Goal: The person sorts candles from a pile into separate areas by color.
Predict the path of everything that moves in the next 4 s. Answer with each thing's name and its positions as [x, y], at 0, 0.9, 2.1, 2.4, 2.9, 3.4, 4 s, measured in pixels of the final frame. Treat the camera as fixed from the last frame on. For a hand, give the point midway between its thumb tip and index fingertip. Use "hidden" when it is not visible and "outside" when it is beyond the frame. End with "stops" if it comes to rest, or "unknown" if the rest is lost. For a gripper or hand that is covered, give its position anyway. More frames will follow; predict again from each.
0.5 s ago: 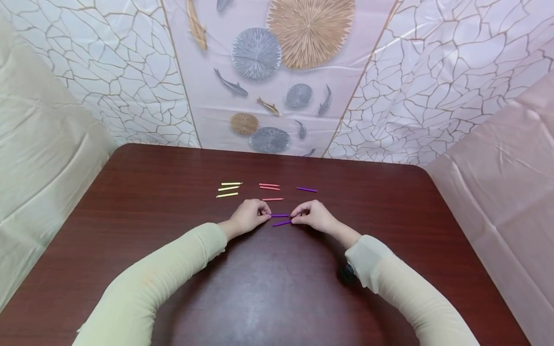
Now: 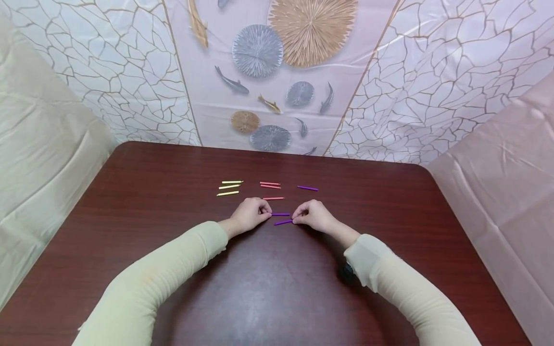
purple candle: [281, 214] [289, 205] [307, 193] stops
purple candle: [284, 222] [292, 228] [297, 233] [297, 233] [298, 233] [303, 203] [305, 195]
left hand: [276, 215] [286, 204] [304, 191] [303, 192] [302, 180] [278, 180] [267, 189]
right hand: [298, 219] [306, 226] [312, 231] [312, 231] [313, 230] [316, 204] [320, 195]

